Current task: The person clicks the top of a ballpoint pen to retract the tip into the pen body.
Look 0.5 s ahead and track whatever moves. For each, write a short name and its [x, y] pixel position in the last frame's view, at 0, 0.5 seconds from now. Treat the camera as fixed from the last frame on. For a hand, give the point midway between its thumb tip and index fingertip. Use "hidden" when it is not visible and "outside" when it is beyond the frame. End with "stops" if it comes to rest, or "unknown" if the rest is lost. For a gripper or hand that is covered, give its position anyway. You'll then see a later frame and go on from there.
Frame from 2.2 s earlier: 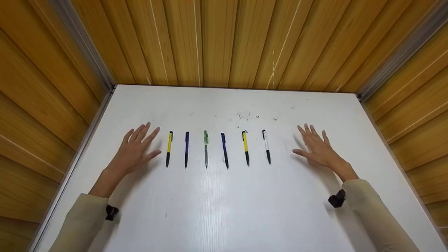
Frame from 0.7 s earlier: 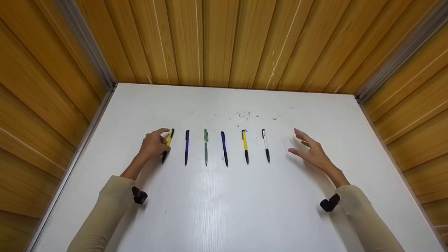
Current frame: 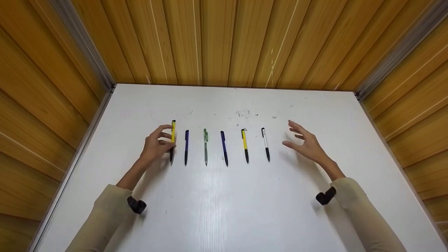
yellow pen with black grip: [173, 141] [188, 140]
left hand: [177, 138] [193, 138]
right hand: [290, 134] [280, 134]

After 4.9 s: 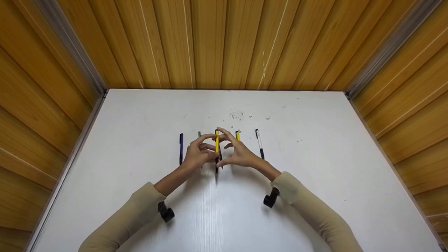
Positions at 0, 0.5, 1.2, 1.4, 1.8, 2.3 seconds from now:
yellow pen with black grip: [217, 150] [220, 150] [220, 152] [219, 150] [201, 146] [174, 146]
left hand: [221, 148] [224, 150] [226, 150] [224, 149] [205, 145] [178, 144]
right hand: [220, 148] [224, 149] [226, 150] [227, 149] [238, 145] [257, 136]

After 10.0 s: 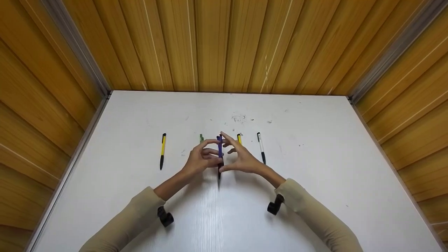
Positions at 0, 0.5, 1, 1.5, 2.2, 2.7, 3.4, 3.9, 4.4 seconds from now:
purple pen with black grip: [220, 155] [220, 157] [222, 158] [222, 160] [221, 157] [219, 152] [202, 150] [185, 150] [181, 150]
left hand: [225, 153] [223, 152] [224, 153] [224, 153] [224, 154] [222, 152] [206, 150] [190, 148] [188, 147]
right hand: [223, 153] [223, 153] [224, 154] [224, 154] [225, 152] [225, 151] [240, 148] [254, 146] [263, 145]

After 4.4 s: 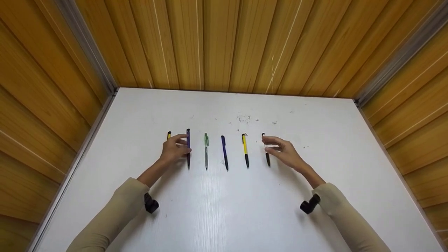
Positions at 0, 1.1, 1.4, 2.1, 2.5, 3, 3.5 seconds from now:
left hand: [192, 145] [191, 146] [194, 139] [211, 146] [211, 147] [209, 143] [215, 140]
right hand: [268, 146] [276, 146] [279, 145] [287, 143] [288, 145] [284, 144] [264, 145]

